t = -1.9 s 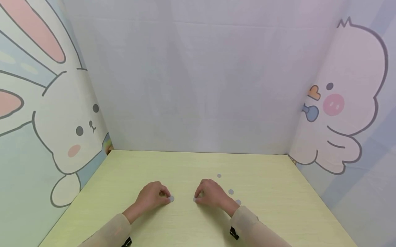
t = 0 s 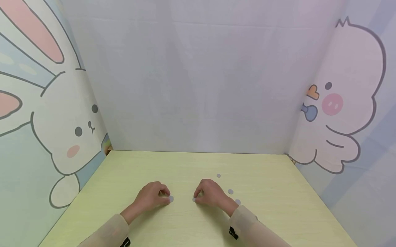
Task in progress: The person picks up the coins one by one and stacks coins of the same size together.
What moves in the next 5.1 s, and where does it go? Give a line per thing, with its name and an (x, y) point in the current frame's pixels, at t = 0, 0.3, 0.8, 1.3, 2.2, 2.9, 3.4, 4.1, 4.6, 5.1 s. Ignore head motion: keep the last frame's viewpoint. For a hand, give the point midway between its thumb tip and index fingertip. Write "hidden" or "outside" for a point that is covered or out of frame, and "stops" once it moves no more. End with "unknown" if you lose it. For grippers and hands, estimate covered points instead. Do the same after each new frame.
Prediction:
left hand: (168, 202) (171, 200) (178, 199) (183, 200) (190, 203) (192, 203) stops
right hand: (194, 203) (194, 203) (195, 203) (195, 203) (196, 203) (196, 203) (196, 204) (200, 199) (217, 183) (221, 178)

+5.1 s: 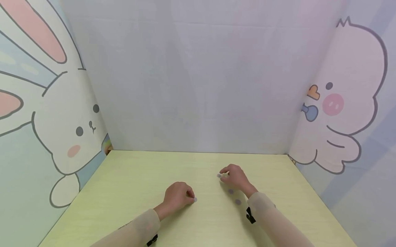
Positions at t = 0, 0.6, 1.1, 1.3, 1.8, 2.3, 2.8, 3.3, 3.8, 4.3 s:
small silver coin: (219, 176) (219, 176) (219, 176) (219, 176) (219, 177) (218, 177) (217, 178) (217, 179) (217, 182) (214, 186)
right hand: (222, 178) (220, 179) (220, 178) (219, 178) (219, 179) (218, 179) (218, 180) (220, 181) (218, 184) (216, 188)

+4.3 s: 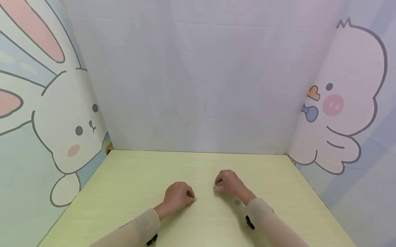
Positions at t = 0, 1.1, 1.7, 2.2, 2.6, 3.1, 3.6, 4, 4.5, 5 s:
small silver coin: (214, 186) (199, 197) (196, 198) stops
right hand: (216, 188) (201, 200) (196, 202) stops

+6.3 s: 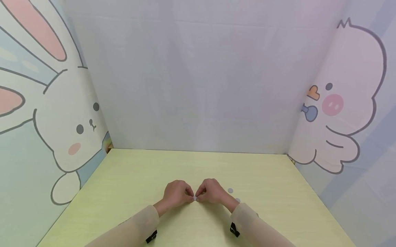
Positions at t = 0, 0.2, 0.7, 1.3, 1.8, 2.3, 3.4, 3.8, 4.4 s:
right hand: (196, 201) (196, 201) (197, 201) (205, 194) (221, 188) (231, 190) (233, 193) (232, 194) (226, 196)

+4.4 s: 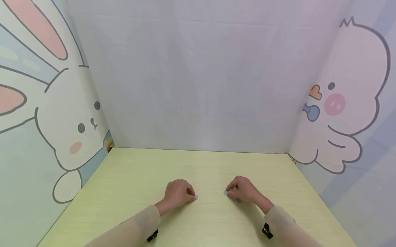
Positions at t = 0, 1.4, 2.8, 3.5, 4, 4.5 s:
medium silver coin: (226, 193) (217, 197) stops
right hand: (227, 195) (218, 200) stops

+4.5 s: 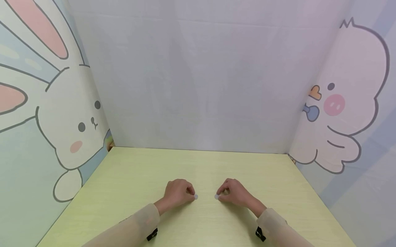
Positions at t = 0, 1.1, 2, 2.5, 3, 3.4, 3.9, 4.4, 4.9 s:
left hand: (194, 200) (199, 196) (213, 199) (215, 199) stops
right hand: (218, 200) (218, 200) (219, 200) (219, 200) (219, 199) (219, 200) (227, 199) (238, 200) (240, 203)

